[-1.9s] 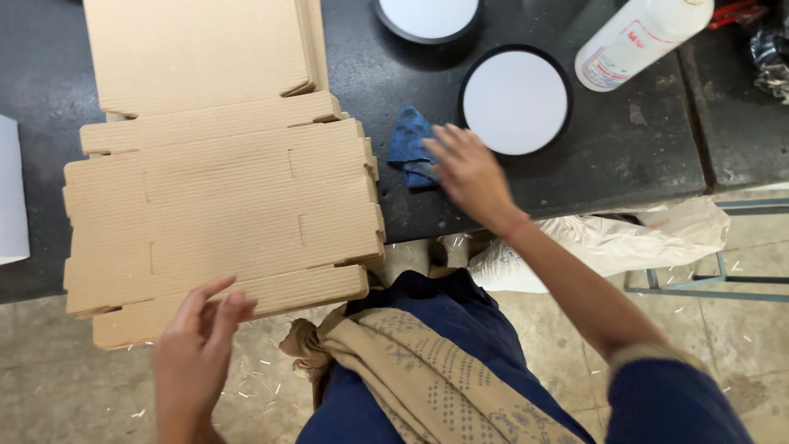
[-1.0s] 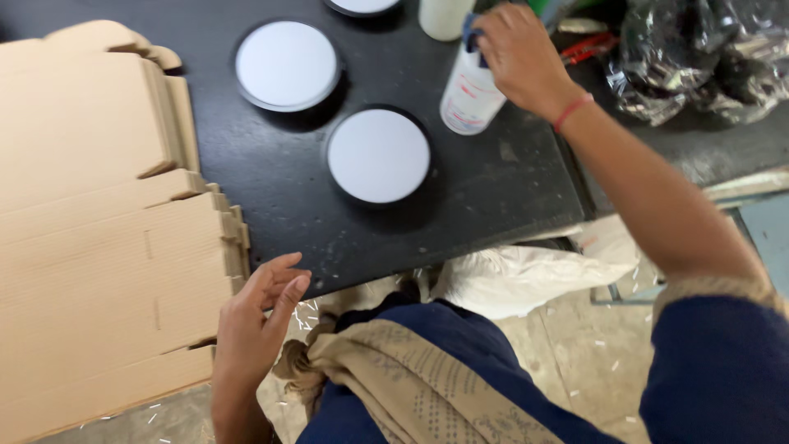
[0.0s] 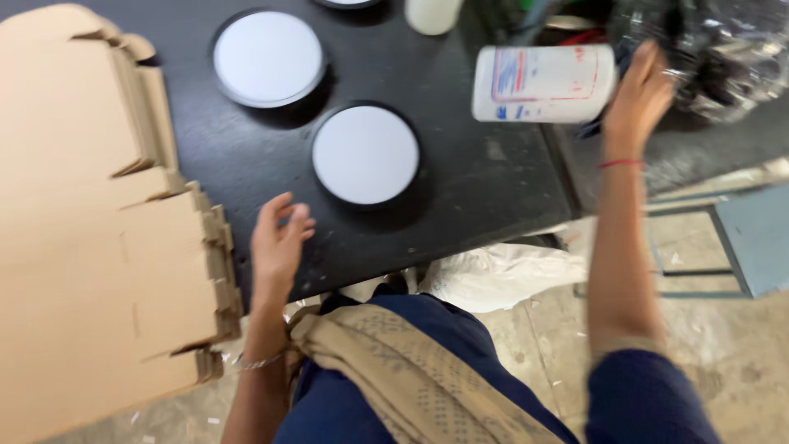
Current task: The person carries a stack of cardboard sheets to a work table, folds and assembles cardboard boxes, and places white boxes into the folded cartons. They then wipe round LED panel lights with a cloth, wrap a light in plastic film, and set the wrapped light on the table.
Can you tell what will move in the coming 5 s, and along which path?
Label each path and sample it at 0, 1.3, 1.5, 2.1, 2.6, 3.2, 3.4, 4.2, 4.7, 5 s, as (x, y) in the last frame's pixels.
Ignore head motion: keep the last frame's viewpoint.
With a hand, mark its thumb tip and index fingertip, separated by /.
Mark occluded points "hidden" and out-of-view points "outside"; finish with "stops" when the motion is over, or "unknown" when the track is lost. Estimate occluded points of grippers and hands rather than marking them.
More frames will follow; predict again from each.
blue cloth: (607, 99) (370, 101) (321, 153) (343, 118) (408, 152) (411, 157) (360, 223) (356, 170) (258, 138) (320, 113)
white bottle with red label: (546, 84) (501, 64) stops
round black-rimmed LED panel light: (365, 154) (368, 159) (367, 154) (371, 155) (368, 155) (367, 155) (370, 152) (385, 86) stops
round grey-rimmed LED panel light: (268, 58) (268, 58) (268, 58) (268, 58) (268, 58) (268, 58) (268, 58) (266, 89) (302, 169) (301, 168)
left hand: (303, 208)/(290, 194) (349, 195)/(329, 168) (328, 188)/(320, 169) (343, 192)/(328, 167) (342, 190)/(324, 163) (338, 187)/(321, 160) (341, 182)/(322, 156) (278, 128)/(269, 132) (309, 217)/(278, 200) (310, 216)/(277, 197)
right hand: (643, 48)/(630, 50) (380, 138)/(363, 103) (345, 188)/(321, 158) (378, 147)/(348, 126) (431, 175)/(402, 160) (435, 188)/(406, 170) (399, 235)/(368, 225) (383, 181)/(357, 171) (306, 162)/(266, 147) (335, 147)/(305, 113)

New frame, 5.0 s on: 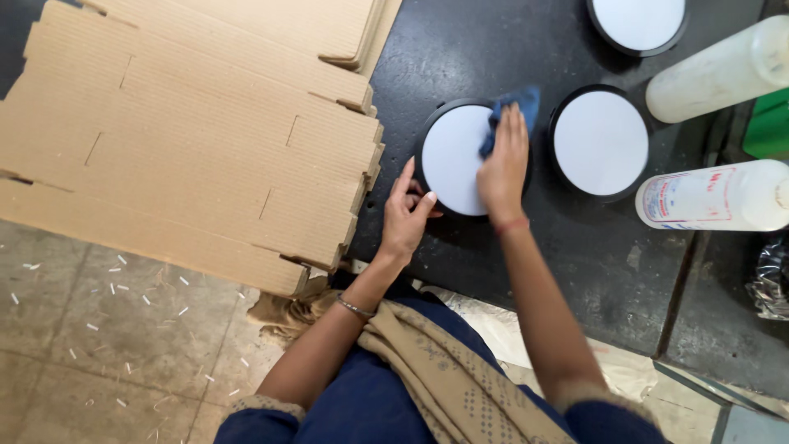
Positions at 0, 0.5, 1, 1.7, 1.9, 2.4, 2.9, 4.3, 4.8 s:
blue cloth: (512, 117) (479, 190) (503, 109) (519, 197) (562, 207) (547, 252) (540, 162) (554, 178) (462, 236)
round grey-rimmed LED panel light: (472, 159) (473, 159) (467, 158) (449, 73) (443, 53) stops
round black-rimmed LED panel light: (639, 12) (639, 12) (639, 12) (639, 12) (639, 12) (623, 3) (529, 128) (496, 198) (503, 205)
left hand: (434, 197)/(415, 159) (417, 176)/(413, 155) (423, 179)/(411, 152) (410, 99)/(387, 70) (537, 67)/(523, 25) outside (442, 51)/(421, 55) (444, 198)/(441, 165) (440, 182)/(440, 166)
right hand: (497, 152)/(497, 106) (493, 223)/(469, 198) (515, 146)/(494, 112) (529, 225)/(524, 195) (565, 227)/(573, 198) (546, 258)/(557, 233) (549, 163)/(556, 146) (540, 209)/(550, 167) (487, 264)/(462, 240)

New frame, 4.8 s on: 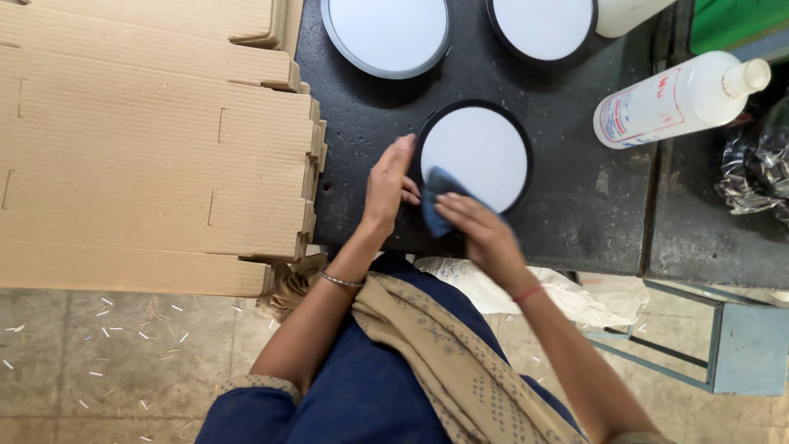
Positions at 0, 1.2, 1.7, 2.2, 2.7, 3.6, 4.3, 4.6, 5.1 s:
blue cloth: (440, 200) (445, 228) (593, 164) (564, 127) hidden hidden hidden hidden hidden
round black-rimmed LED panel light: (473, 160) (477, 156) (493, 127) (493, 127) (493, 127) hidden hidden hidden hidden
clear plastic packet with green print: hidden hidden hidden hidden hidden hidden outside outside (8, 114)
left hand: (408, 152)/(406, 135) (422, 163)/(417, 135) (435, 167)/(412, 142) (388, 254)/(382, 236) (245, 336)/(244, 315) outside outside (24, 309)/(34, 303) (52, 273)/(92, 256)
right hand: (471, 222)/(441, 203) (475, 254)/(448, 231) (603, 188)/(604, 160) (573, 138)/(578, 115) (187, 314)/(158, 311) outside outside/(14, 282) (67, 102)/(95, 117) (99, 124)/(112, 128)

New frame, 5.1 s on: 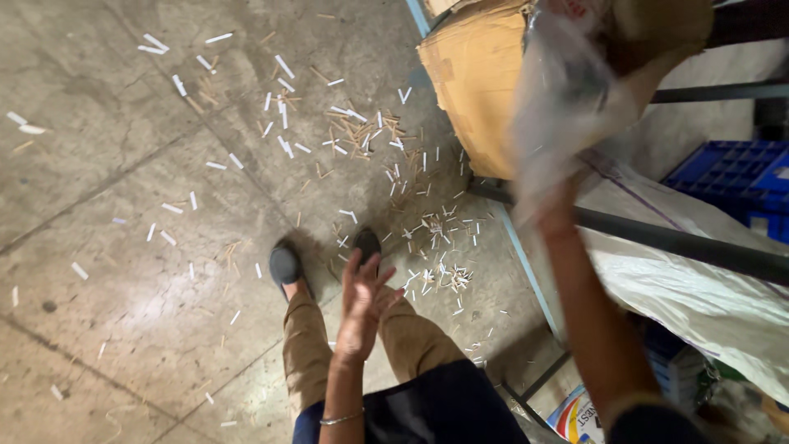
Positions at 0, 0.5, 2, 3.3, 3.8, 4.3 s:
clear plastic packet with green print: (561, 109) (414, 253) (401, 242) (372, 294) (378, 290) (379, 291)
red-and-white packet of plastic bags: (582, 15) (582, 15) (453, 188) (342, 194) (340, 199) (336, 195)
left hand: (361, 284)/(357, 247) (410, 273)/(387, 242) (382, 244)/(395, 228) (358, 238)/(354, 219) (351, 230)/(349, 213) (350, 226)/(352, 210)
right hand: (529, 148)/(520, 153) (502, 166)/(496, 156) (557, 242)/(534, 232) (439, 258)/(436, 250) (418, 241)/(407, 230) (408, 215)/(395, 210)

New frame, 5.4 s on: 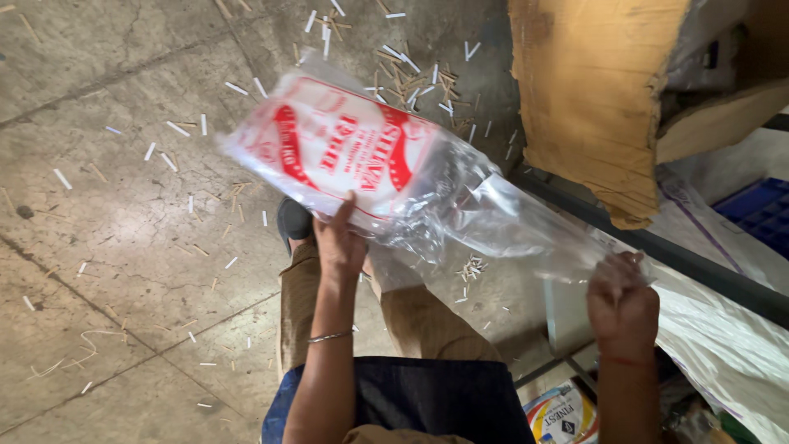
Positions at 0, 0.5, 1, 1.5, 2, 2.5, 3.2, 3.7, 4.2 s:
clear plastic packet with green print: (394, 269) (400, 271) (401, 272) (404, 273) (405, 273) (403, 269) (449, 283) (768, 178) outside
red-and-white packet of plastic bags: (345, 154) (337, 157) (336, 157) (340, 156) (345, 157) (352, 154) (376, 158) (383, 159) (391, 218)
clear plastic bag: (536, 228) (570, 204) (556, 219) (607, 227) (615, 202) (582, 281) hidden hidden hidden
left hand: (352, 196)/(337, 173) (343, 195)/(326, 171) (344, 195)/(329, 171) (351, 197)/(332, 173) (349, 197)/(336, 176) (350, 196)/(338, 173) (369, 203)/(359, 175) (385, 197)/(373, 168) (387, 265)/(400, 243)
right hand: (631, 259)/(638, 255) (643, 252)/(636, 238) (643, 242)/(632, 233) (713, 224)/(726, 238) (707, 222)/(720, 236) (605, 249)/(601, 226) (474, 239)/(441, 247) outside outside

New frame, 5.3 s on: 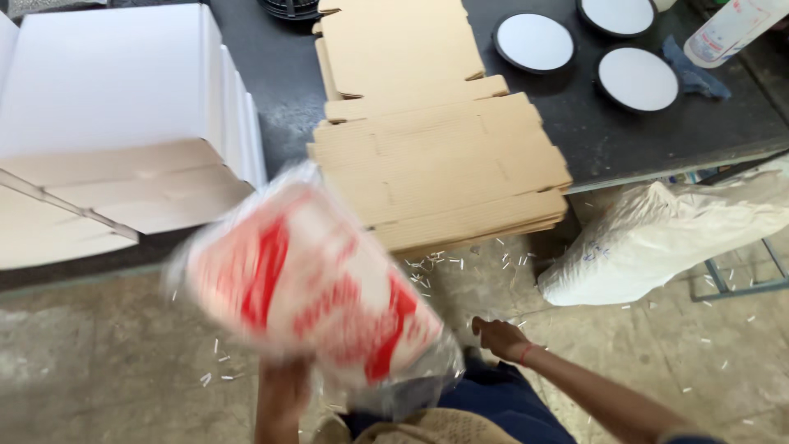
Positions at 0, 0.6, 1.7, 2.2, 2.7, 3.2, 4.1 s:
red-and-white packet of plastic bags: (314, 294) (407, 113) stops
clear plastic bag: hidden (654, 260) (442, 77) (421, 96) (457, 100) (464, 94) (463, 128)
left hand: (291, 344)/(290, 336) (608, 170)/(600, 102) (387, 46)/(376, 57) (472, 92)/(462, 93) (477, 87)/(466, 88) (445, 69)/(452, 67) (470, 77)/(462, 74)
right hand: (484, 338)/(474, 330) (685, 207)/(676, 201) (510, 58)/(515, 78) (468, 57)/(479, 76) (470, 61)/(475, 78) (484, 83)/(496, 79) (506, 57)/(495, 58)

